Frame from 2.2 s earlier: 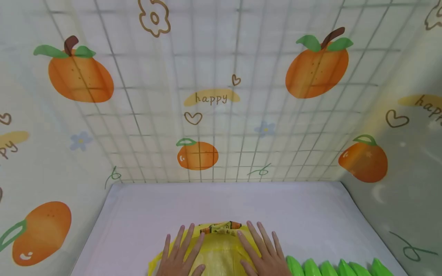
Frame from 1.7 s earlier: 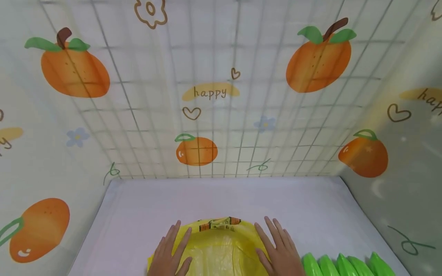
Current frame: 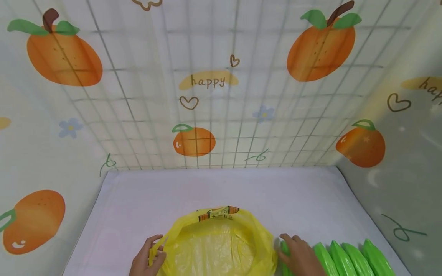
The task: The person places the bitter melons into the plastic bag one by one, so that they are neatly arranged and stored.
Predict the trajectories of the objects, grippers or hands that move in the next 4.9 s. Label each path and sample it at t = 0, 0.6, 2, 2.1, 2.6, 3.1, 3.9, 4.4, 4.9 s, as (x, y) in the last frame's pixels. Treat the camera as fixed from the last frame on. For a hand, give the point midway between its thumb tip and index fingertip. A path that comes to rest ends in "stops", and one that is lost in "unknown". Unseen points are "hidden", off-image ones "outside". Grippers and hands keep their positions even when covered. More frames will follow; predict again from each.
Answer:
green bitter melon: (285, 261) (284, 258) (281, 242) (277, 240) (256, 244) (234, 248) (203, 254) (188, 253) (185, 251)
right hand: (289, 240) (285, 243) (282, 219) (279, 218) (260, 219) (238, 223) (214, 230) (204, 230) (198, 230)

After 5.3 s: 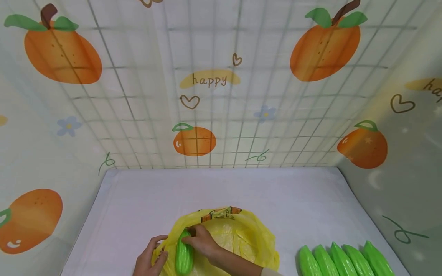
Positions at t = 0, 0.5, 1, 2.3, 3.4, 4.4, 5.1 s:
right hand: (196, 233) (202, 228) (210, 228) (239, 221) (300, 226) (311, 244) (307, 247)

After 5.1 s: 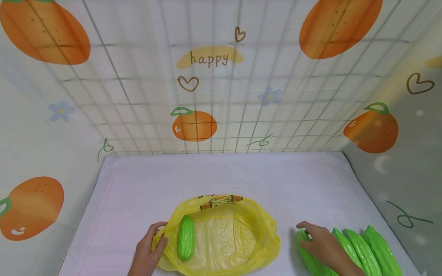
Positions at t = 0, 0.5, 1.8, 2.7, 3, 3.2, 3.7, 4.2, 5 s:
green bitter melon: (311, 255) (311, 254) (289, 231) (263, 226) (253, 226) (248, 228) (233, 233) (219, 238) (203, 238)
right hand: (308, 230) (309, 228) (292, 206) (269, 201) (260, 202) (254, 204) (241, 208) (227, 213) (216, 214)

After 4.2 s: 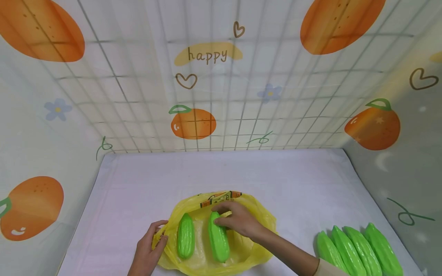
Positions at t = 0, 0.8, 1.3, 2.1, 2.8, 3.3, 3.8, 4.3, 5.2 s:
green bitter melon: (218, 237) (202, 236) stops
right hand: (227, 211) (215, 212) (216, 212) (218, 212) (239, 204) (279, 200) (314, 210) (329, 223) (324, 230)

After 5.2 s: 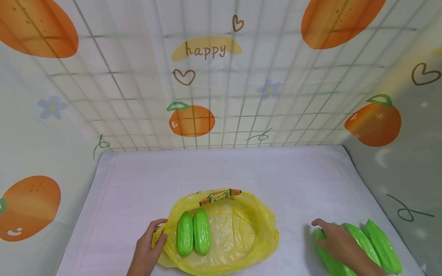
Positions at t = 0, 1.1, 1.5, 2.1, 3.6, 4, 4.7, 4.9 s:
green bitter melon: (329, 254) (322, 244) (309, 233) (289, 223) (237, 227) (228, 230) (218, 231) (217, 231)
right hand: (324, 227) (319, 217) (310, 207) (293, 197) (242, 201) (234, 205) (228, 207) (228, 208)

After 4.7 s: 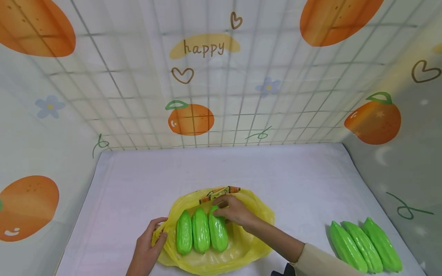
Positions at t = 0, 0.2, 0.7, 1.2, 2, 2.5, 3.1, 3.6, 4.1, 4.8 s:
right hand: (227, 206) (227, 207) (226, 208) (228, 206) (249, 203) (293, 203) (337, 214) (346, 217) (345, 221) (341, 220)

